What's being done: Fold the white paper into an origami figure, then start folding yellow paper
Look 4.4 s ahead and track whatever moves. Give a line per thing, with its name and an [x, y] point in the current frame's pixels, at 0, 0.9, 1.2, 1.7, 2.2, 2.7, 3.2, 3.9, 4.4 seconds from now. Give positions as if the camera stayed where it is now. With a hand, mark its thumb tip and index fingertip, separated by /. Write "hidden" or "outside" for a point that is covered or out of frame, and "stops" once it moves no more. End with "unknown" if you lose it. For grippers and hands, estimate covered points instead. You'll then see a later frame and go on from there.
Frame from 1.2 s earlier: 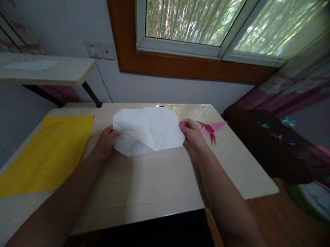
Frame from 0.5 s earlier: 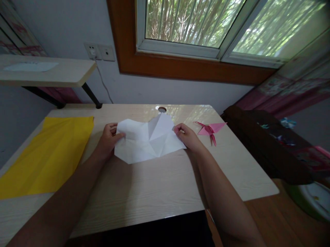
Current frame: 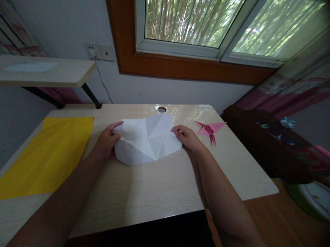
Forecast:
white origami paper: [147, 140] [147, 140] [153, 147] [153, 141] [154, 133] [153, 138] [150, 138] stops
left hand: [122, 136]/[122, 122] [123, 139]/[126, 121] [126, 143]/[133, 125] [128, 133]/[120, 120] [129, 136]/[121, 120] [128, 139]/[127, 125] [132, 141]/[136, 134] [141, 154]/[149, 142] [142, 153]/[146, 148]
right hand: [176, 133]/[173, 133] [173, 136]/[171, 132] [177, 134]/[174, 127] [177, 132]/[176, 118] [181, 127]/[182, 115] [178, 130]/[177, 123] [175, 130]/[175, 129] [182, 125]/[179, 121] [166, 143]/[165, 124]

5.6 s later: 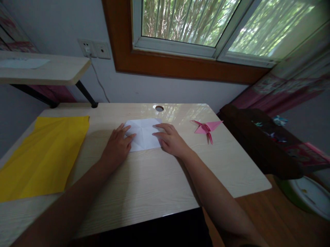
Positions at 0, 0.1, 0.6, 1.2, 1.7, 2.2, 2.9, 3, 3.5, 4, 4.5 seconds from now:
white origami paper: [143, 134] [143, 135] [140, 136] [139, 139] [135, 142] [136, 141] [134, 140] [134, 140] [136, 141] [142, 142] [144, 143]
left hand: [129, 142]/[136, 134] [129, 142]/[135, 134] [129, 140]/[126, 129] [125, 137]/[127, 124] [141, 150]/[143, 139] [126, 137]/[121, 126] [115, 132]/[110, 121] [116, 132]/[112, 121] [126, 138]/[130, 131] [138, 145]/[141, 135] [140, 147]/[143, 135]
right hand: [160, 140]/[153, 135] [157, 143]/[151, 136] [154, 142]/[153, 131] [154, 146]/[151, 136] [150, 150]/[144, 145] [151, 147]/[147, 139] [154, 145]/[150, 136] [154, 144]/[150, 136] [155, 143]/[151, 136] [156, 142]/[152, 136] [155, 142]/[150, 134]

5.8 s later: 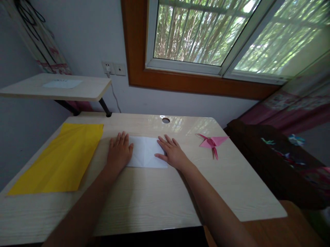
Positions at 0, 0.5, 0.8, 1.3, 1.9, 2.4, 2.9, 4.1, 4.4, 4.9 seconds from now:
white origami paper: [145, 152] [147, 152] [149, 153] [148, 152] [150, 152] [153, 151] [153, 150] [156, 153] stops
left hand: [131, 144]/[128, 135] [133, 147]/[140, 137] [147, 153]/[149, 143] [144, 149]/[144, 138] [146, 149]/[147, 139] unknown

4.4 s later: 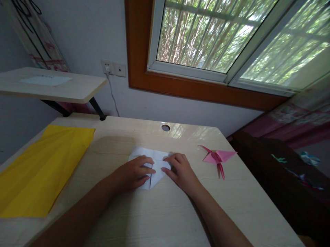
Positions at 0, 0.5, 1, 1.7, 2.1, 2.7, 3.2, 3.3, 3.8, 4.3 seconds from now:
left hand: [147, 178]/[156, 174] [148, 178]/[156, 174] [150, 183]/[158, 169] [154, 182]/[157, 161] [154, 180]/[156, 160] [153, 186]/[161, 177] [151, 192]/[162, 187] [151, 192]/[163, 187] [151, 191]/[162, 188] [151, 188]/[162, 182]
right hand: [164, 169]/[163, 160] [168, 165]/[166, 161] [171, 163]/[167, 162] [177, 161]/[174, 159] [168, 171]/[162, 168] [179, 161]/[174, 157] [179, 161]/[176, 152] [174, 166]/[170, 158] [170, 163]/[169, 154] [171, 164]/[172, 163]

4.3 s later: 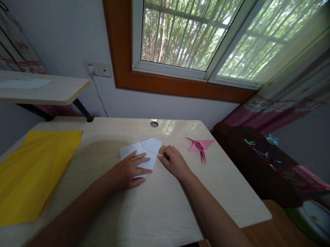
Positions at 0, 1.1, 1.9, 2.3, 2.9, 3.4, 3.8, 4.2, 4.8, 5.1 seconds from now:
white origami paper: [144, 154] [143, 154] [144, 154] [143, 154] [144, 153] [143, 152] [144, 152] [146, 156] [151, 151] [150, 152]
left hand: [142, 180]/[152, 173] [141, 176]/[151, 169] [141, 179]/[151, 169] [141, 179]/[151, 169] [143, 177]/[150, 163] [142, 169]/[146, 156] [142, 171]/[147, 158] [141, 177]/[149, 162] [136, 164]/[146, 153] [137, 161]/[140, 146]
right hand: [160, 157]/[161, 155] [153, 169]/[153, 164] [163, 151]/[163, 144] [157, 159]/[154, 152] [159, 155]/[157, 146] [159, 155]/[158, 147] [159, 157]/[156, 148] [155, 162]/[150, 156] [160, 155]/[159, 153] [157, 160]/[158, 154]

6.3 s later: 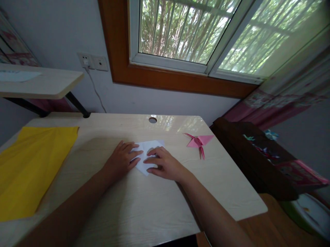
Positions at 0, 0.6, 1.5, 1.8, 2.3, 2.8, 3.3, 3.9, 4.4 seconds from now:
white origami paper: [145, 156] [144, 156] [144, 155] [143, 148] [146, 145] [145, 145] [142, 152] stops
left hand: [138, 158]/[142, 153] [137, 155]/[139, 150] [134, 152]/[138, 150] [128, 149]/[135, 144] [138, 157]/[143, 149] [130, 149]/[133, 142] [140, 162]/[145, 153] stops
right hand: [150, 171]/[144, 163] [149, 169]/[144, 164] [148, 174]/[143, 171] [149, 165]/[143, 160] [150, 161]/[145, 153] [150, 164]/[143, 158] [153, 163]/[146, 160] [161, 148]/[158, 146] [160, 150]/[157, 149]

